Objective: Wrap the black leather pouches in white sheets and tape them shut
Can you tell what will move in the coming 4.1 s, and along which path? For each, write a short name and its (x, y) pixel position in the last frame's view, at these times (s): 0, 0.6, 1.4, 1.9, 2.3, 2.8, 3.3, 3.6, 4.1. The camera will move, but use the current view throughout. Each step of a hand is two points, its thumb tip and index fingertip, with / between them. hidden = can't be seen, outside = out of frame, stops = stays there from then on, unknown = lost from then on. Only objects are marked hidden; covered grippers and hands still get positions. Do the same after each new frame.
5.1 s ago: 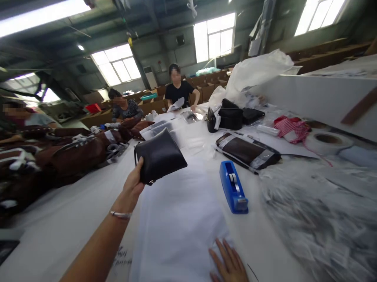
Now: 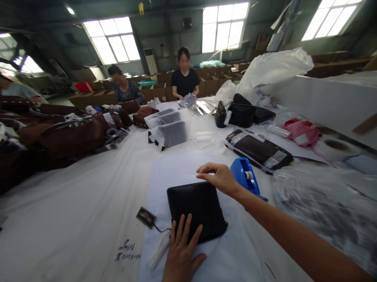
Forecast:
white wrapping sheet: (194, 219) (194, 219) (196, 215) (194, 190) (194, 189) (193, 186) (197, 226) (196, 225) (195, 210)
right hand: (197, 176)/(200, 175) (189, 158)/(188, 158) (196, 179)/(188, 174) (207, 218)/(200, 219) (212, 220)/(201, 219) outside/(217, 278) outside (217, 281)/outside (200, 203)/(202, 203)

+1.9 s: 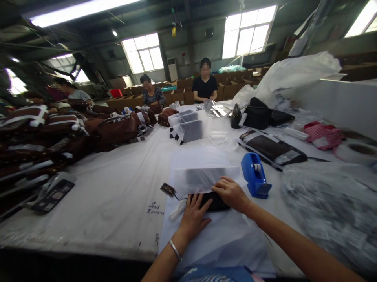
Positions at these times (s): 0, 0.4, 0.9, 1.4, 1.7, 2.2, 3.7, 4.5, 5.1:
white wrapping sheet: (206, 181) (207, 181) (207, 180) (207, 215) (207, 213) (206, 198) (206, 187) stops
left hand: (209, 220)/(212, 200) (203, 200)/(206, 191) (208, 204)/(212, 192) (208, 204)/(211, 191) (209, 198)/(210, 185) unknown
right hand: (217, 189)/(211, 189) (221, 192)/(212, 191) (229, 237)/(221, 225) (225, 250)/(221, 251) (221, 224)/(221, 227) (212, 176)/(213, 178) (214, 173)/(214, 172) (213, 191)/(208, 180) (251, 247)/(240, 249)

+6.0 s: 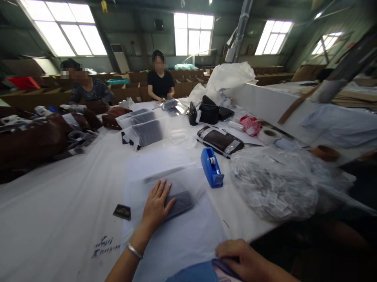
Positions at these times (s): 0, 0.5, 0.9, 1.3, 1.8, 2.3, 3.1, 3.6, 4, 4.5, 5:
piece of clear tape: hidden hidden (220, 170) (220, 185) (218, 184) (177, 176) (178, 171) hidden hidden hidden hidden
piece of clear tape: hidden hidden hidden hidden hidden hidden hidden hidden (219, 175) (223, 185) (203, 182)
left hand: (174, 199)/(171, 183) (174, 199)/(171, 183) (174, 198)/(171, 183) (174, 198)/(171, 183) (174, 198)/(171, 183) (174, 198)/(171, 182) (174, 198)/(171, 182) (174, 198)/(171, 183) (174, 198)/(171, 183) (173, 198)/(171, 183) (154, 187)/(158, 175)

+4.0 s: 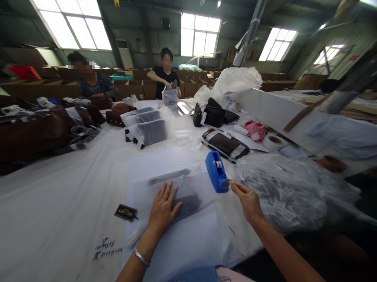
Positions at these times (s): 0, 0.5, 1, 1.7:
piece of clear tape: (228, 181) (229, 191) (213, 188) (154, 182)
left hand: (180, 202)/(177, 187) (180, 202)/(177, 186) (161, 189)/(165, 177) (153, 186)/(152, 170)
right hand: (231, 183)/(230, 182) (231, 191)/(231, 192) (218, 191)/(213, 193) (158, 188)/(160, 186)

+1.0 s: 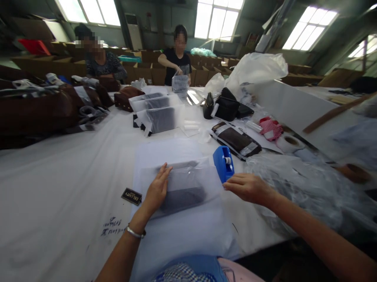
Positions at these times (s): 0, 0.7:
piece of clear tape: (223, 185) (161, 171)
left hand: (168, 179)/(173, 167) (159, 175)/(160, 159)
right hand: (228, 189)/(223, 190) (165, 178)/(167, 176)

